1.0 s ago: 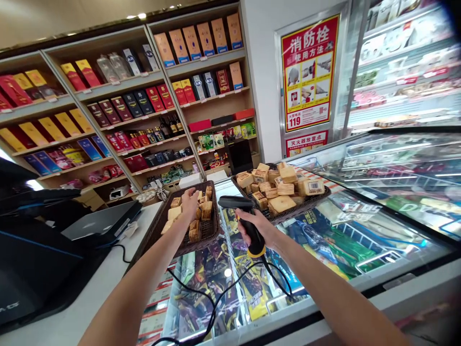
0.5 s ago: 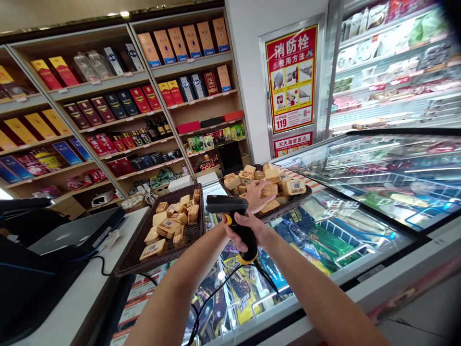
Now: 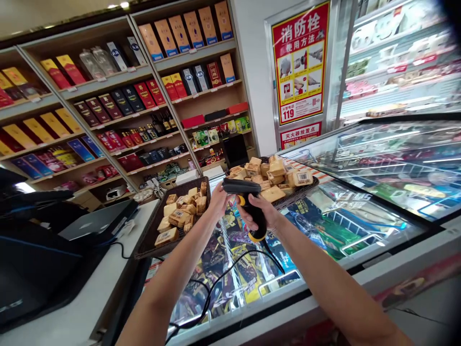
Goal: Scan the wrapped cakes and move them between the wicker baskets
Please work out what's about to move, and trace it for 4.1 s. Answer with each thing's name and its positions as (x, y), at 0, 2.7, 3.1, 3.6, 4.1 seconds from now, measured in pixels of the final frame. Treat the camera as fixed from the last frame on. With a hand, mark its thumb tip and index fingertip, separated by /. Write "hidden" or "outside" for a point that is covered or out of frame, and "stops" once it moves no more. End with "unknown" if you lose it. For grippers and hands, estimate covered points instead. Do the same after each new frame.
black and yellow barcode scanner: (251, 206) (279, 196) (295, 210) (247, 234) (248, 247)
square wrapped cake with barcode: hidden (262, 194) (257, 185) (219, 206) (183, 214)
left hand: (222, 184)/(224, 182) (274, 196)/(269, 188) (262, 188)/(259, 185) (210, 202)/(218, 203) (182, 210)/(182, 214)
right hand: (248, 195)/(238, 203) (263, 196)/(270, 198) (276, 208)/(286, 215) (234, 246)/(244, 244) (230, 257)/(245, 265)

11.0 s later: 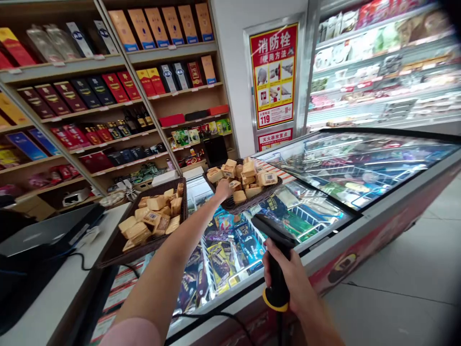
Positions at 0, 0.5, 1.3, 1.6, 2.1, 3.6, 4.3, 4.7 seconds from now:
black and yellow barcode scanner: (277, 255) (282, 255) (217, 286) (222, 275) (247, 261) (188, 259) (237, 220) (280, 210)
wrapped cake with barcode: (233, 185) (227, 175) (191, 222) (164, 212) hidden hidden hidden hidden
wrapped cake with barcode: (239, 196) (239, 196) (239, 196) (239, 196) (239, 196) (154, 221) hidden hidden
left hand: (236, 186)/(233, 182) (228, 183)/(224, 171) (188, 233)/(187, 217) (167, 223)/(159, 210) (225, 201)/(225, 193) (144, 223)/(154, 214) (197, 194)/(199, 187) (262, 187)/(265, 173)
right hand: (265, 240)/(266, 256) (271, 240)/(272, 259) (198, 279)/(211, 308) (205, 273)/(216, 299) (232, 254)/(240, 280) (168, 256)/(184, 271) (225, 211)/(233, 224) (270, 202)/(275, 215)

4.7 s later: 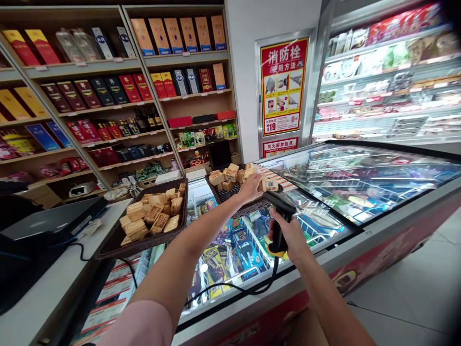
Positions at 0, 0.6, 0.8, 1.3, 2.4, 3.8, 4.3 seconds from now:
black and yellow barcode scanner: (279, 217) (246, 200) (210, 200) (187, 206) (242, 188) (181, 214) (197, 211)
oblong wrapped cake with barcode: (269, 184) (225, 186) (192, 190) (149, 192) hidden hidden hidden
wrapped cake with barcode: hidden hidden hidden hidden (219, 177) (160, 195) (151, 188)
left hand: (263, 193)/(267, 179) (221, 195)/(225, 181) (193, 198)/(194, 184) (157, 197)/(148, 189) (221, 175)/(218, 172) (151, 194)/(159, 187) (149, 184)/(150, 182)
right hand: (270, 208)/(274, 222) (233, 197)/(242, 206) (197, 200)/(207, 207) (173, 207)/(186, 212) (232, 183)/(238, 193) (167, 210)/(175, 221) (183, 210)/(194, 218)

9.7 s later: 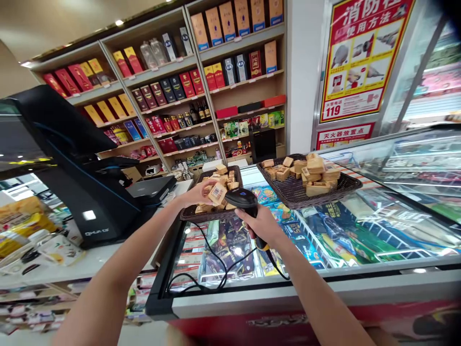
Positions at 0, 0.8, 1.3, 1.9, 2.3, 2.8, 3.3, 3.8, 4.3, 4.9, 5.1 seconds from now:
black and yellow barcode scanner: (249, 208) (255, 210) (318, 200) (343, 201) (296, 205) (266, 214) (270, 213) (275, 208) (321, 194) (321, 194) (301, 198)
square wrapped cake with barcode: (217, 193) (188, 206) (188, 204) (188, 204) (188, 204) (188, 204) (188, 204) (188, 204) (188, 204) (188, 204) hidden
flat wrapped cake with barcode: hidden hidden hidden (301, 166) (258, 177) (235, 185) (209, 167) hidden hidden hidden hidden
small golden wrapped cake: (268, 163) (268, 163) (268, 163) (268, 163) (268, 163) (268, 163) (268, 163) (268, 163) (270, 158) (261, 155) (252, 164)
left hand: (212, 204)/(217, 182) (203, 192)/(198, 184) (291, 170)/(291, 164) (312, 176)/(305, 162) (257, 172)/(262, 172) (228, 177)/(238, 178) (215, 166)/(213, 166) (205, 165)/(202, 164) (275, 159)/(273, 155) (260, 150)/(257, 150) (250, 159)/(244, 160)
right hand: (234, 210)/(244, 219) (242, 211)/(251, 221) (304, 193)/(310, 208) (326, 193)/(330, 211) (282, 198)/(288, 210) (251, 209)/(261, 222) (257, 208)/(265, 223) (261, 202)/(267, 216) (304, 184)/(310, 198) (305, 186)/(310, 199) (287, 191)/(292, 204)

